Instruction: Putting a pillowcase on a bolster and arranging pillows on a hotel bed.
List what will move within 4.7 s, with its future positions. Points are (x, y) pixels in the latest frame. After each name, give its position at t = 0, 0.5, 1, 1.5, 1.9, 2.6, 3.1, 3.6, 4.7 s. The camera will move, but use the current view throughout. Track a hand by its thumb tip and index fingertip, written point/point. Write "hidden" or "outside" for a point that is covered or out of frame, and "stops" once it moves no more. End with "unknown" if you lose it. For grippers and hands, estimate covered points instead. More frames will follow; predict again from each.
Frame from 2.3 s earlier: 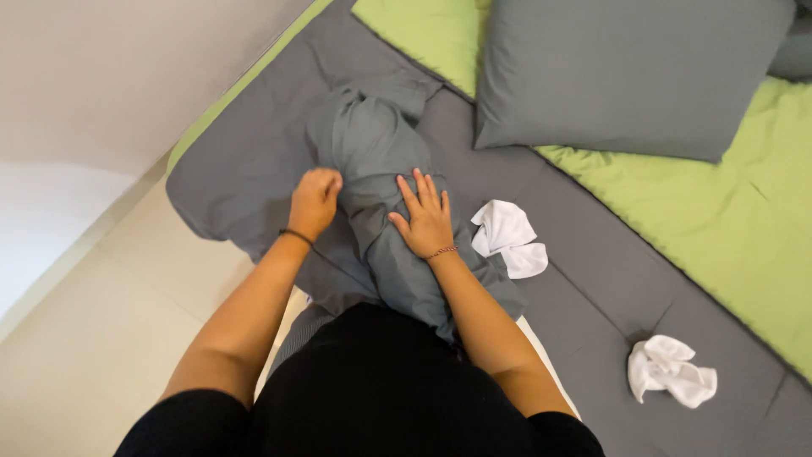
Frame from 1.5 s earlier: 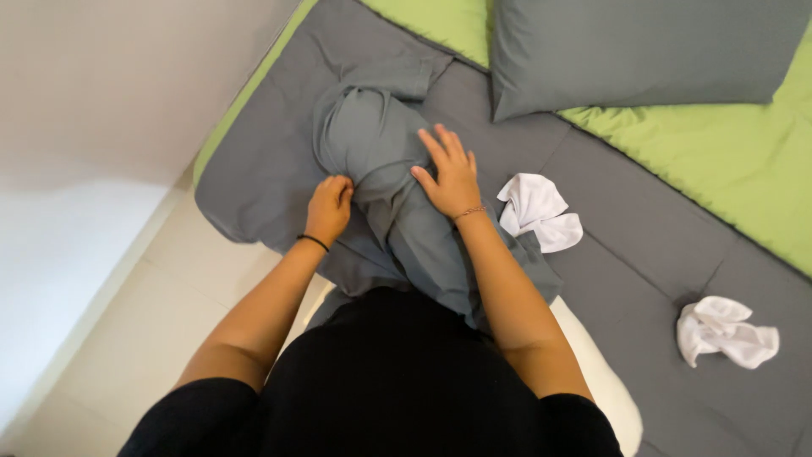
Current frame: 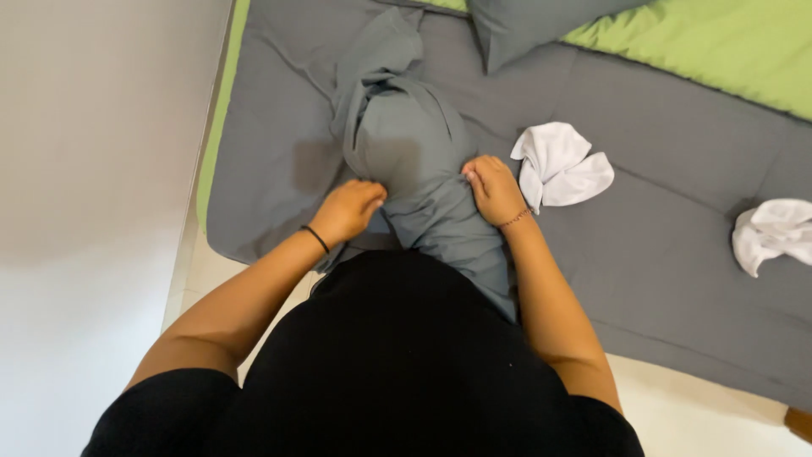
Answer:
white bolster in grey pillowcase: (438, 216) (445, 208) (462, 230) (456, 230) (460, 226) (451, 234) (454, 233) (498, 242) (499, 227)
left hand: (383, 199)/(384, 195) (416, 121)/(428, 93) (411, 118)/(424, 88) (407, 122)/(420, 92) (409, 126)/(425, 99) (393, 131)/(406, 104) (359, 147)/(332, 128) (433, 181)/(390, 150) (458, 174)/(454, 175)
right hand: (470, 169)/(469, 168) (464, 213)/(468, 212) (542, 317)/(544, 331) (553, 363)/(545, 374) (529, 386)/(526, 395) (585, 348)/(581, 358) (526, 298)/(536, 310) (546, 322)/(573, 314) (466, 255)/(476, 212)

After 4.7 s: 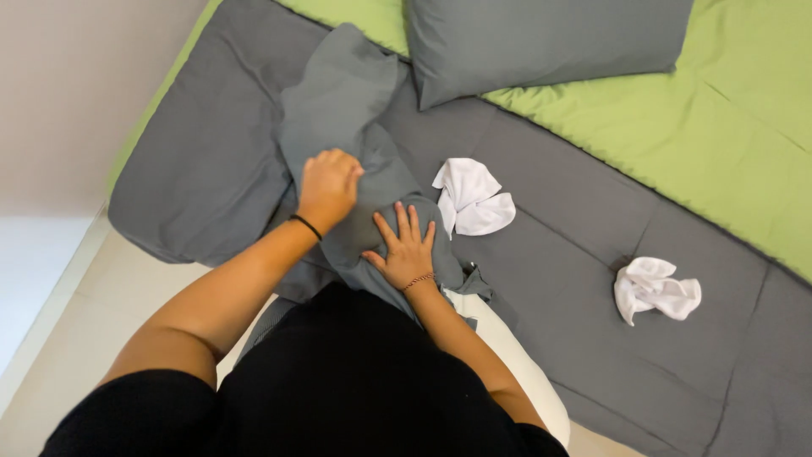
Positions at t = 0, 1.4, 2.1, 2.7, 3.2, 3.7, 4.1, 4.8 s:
white bolster in grey pillowcase: (393, 228) (388, 246) (387, 242) (377, 245) (387, 253) (391, 263) (385, 269) (384, 261)
left hand: (359, 169)/(355, 169) (319, 171)/(315, 171) (321, 204)/(320, 202) (333, 139)/(336, 115) (331, 140)/(334, 115) (324, 141)/(324, 114) (316, 148)/(318, 120) (304, 152)/(306, 121)
right hand: (363, 255)/(377, 214) (362, 255)/(378, 213) (372, 247)/(390, 206) (400, 241)/(407, 239) (434, 298)/(446, 289) (466, 343)/(474, 353) (498, 339)/(491, 356) (501, 286)/(521, 281)

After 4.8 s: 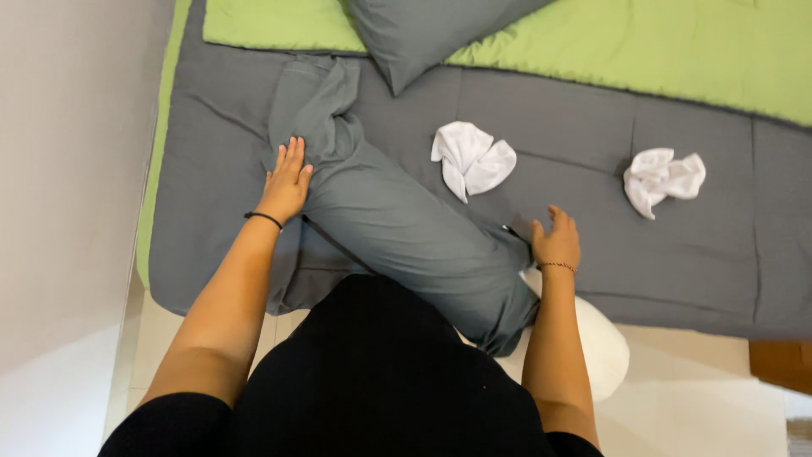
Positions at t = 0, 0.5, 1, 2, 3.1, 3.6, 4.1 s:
white bolster in grey pillowcase: (419, 241) (437, 232) (439, 235) (426, 228) (432, 233) (445, 240) (433, 234)
left hand: (311, 169)/(301, 141) (289, 193)/(265, 169) (373, 218)/(342, 180) (291, 174)/(265, 169) (370, 167)/(359, 157) (404, 184)/(401, 179) (353, 215)/(349, 213)
right hand: (531, 224)/(546, 213) (482, 240)/(501, 243) (487, 278)/(502, 269) (424, 272)/(428, 223) (418, 273)/(406, 248) (418, 271)/(408, 243) (419, 268)/(409, 237)

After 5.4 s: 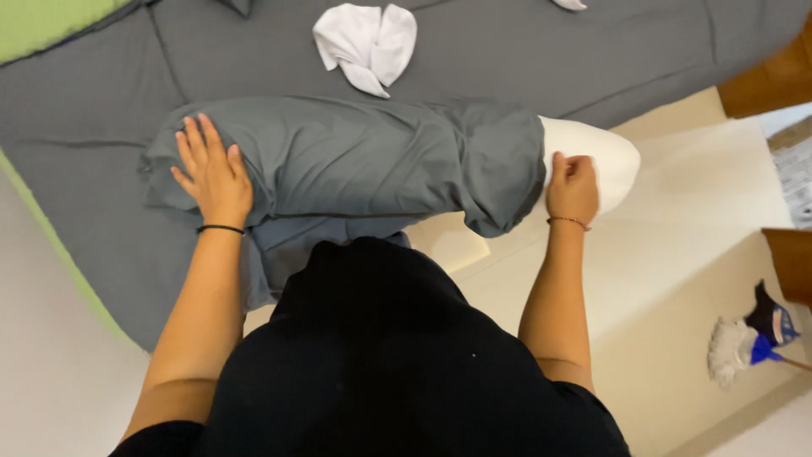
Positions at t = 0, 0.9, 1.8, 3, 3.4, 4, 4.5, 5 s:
white bolster in grey pillowcase: (368, 159) (378, 174) (370, 134) (360, 141) (371, 129) (362, 143) (368, 143) (372, 146)
left hand: (236, 148)/(203, 116) (248, 181)/(213, 148) (244, 199)/(186, 209) (313, 149)/(309, 150) (258, 134)/(249, 131) (276, 186)/(260, 187) (281, 180)/(274, 182) (228, 156)/(193, 137)
right hand: (552, 153)/(560, 166) (592, 158)/(602, 157) (493, 130)/(514, 122) (392, 184)/(356, 147) (394, 185)/(355, 149) (393, 176)/(354, 138) (391, 170)/(356, 138) (458, 97)/(469, 96)

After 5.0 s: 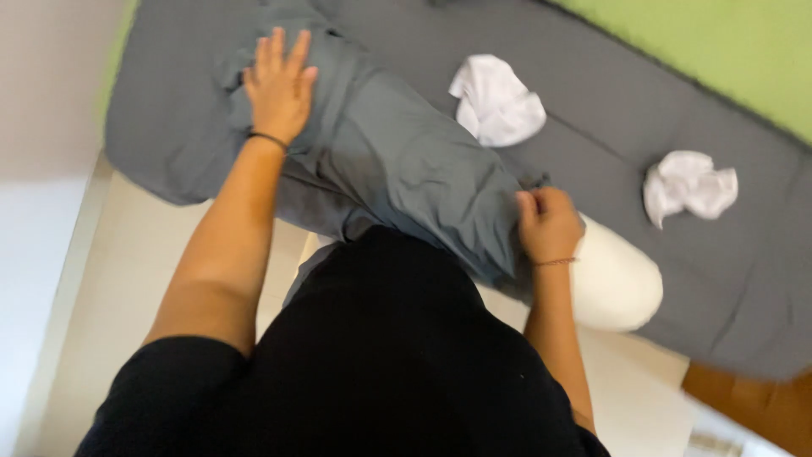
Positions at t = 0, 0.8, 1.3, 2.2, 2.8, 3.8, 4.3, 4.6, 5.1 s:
white bolster in grey pillowcase: (425, 171) (425, 174) (417, 184) (408, 188) (423, 169) (422, 160) (433, 162) (435, 163) (442, 170)
left hand: (313, 74)/(302, 36) (313, 89)/(298, 45) (301, 113)/(281, 71) (268, 136)/(215, 117) (342, 139)/(300, 105) (324, 137)/(317, 134) (386, 123)/(367, 96) (420, 131)/(419, 126) (349, 163)/(346, 164)
right hand: (519, 197)/(528, 205) (590, 255)/(595, 268) (589, 229)/(593, 245) (494, 215)/(506, 211) (469, 185)/(474, 160) (391, 186)/(385, 134) (392, 192)/(384, 144) (398, 185)/(396, 140) (393, 181)/(394, 134)

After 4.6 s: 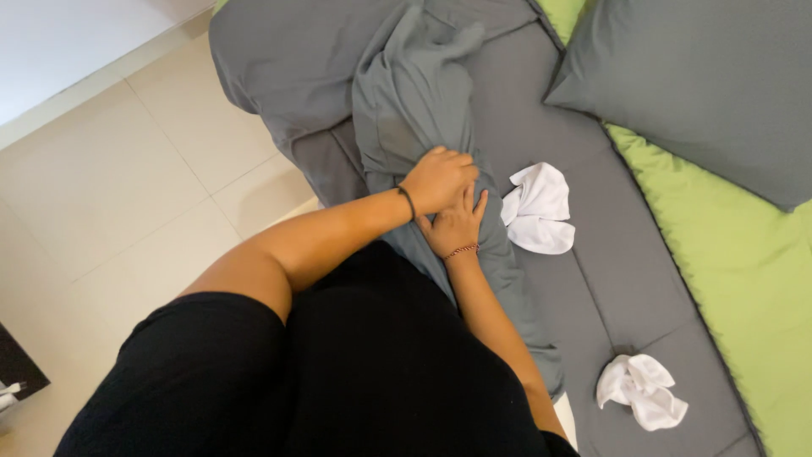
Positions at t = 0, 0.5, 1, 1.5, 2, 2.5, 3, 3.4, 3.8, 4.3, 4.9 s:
white bolster in grey pillowcase: (457, 222) (459, 231) (457, 227) (465, 235) (470, 248) (470, 245) (451, 236) (445, 232) (493, 237) (466, 248) (458, 245)
left hand: (464, 188)/(466, 184) (391, 171)/(388, 169) (420, 116)/(436, 91) (429, 112)/(445, 88) (421, 113)/(437, 87) (410, 115)/(425, 86) (391, 124)/(402, 91) (366, 160)/(346, 136) (402, 141)/(373, 98) (425, 183)/(420, 129) (413, 146)/(412, 146)
right hand: (414, 217)/(439, 182) (414, 211)/(442, 176) (449, 239)/(469, 223) (516, 330)/(526, 338) (560, 419)/(553, 436) (572, 369)/(584, 376) (556, 327)/(557, 337) (478, 274)/(489, 270) (489, 291)/(521, 287) (421, 254)/(448, 212) (411, 254)/(434, 213)

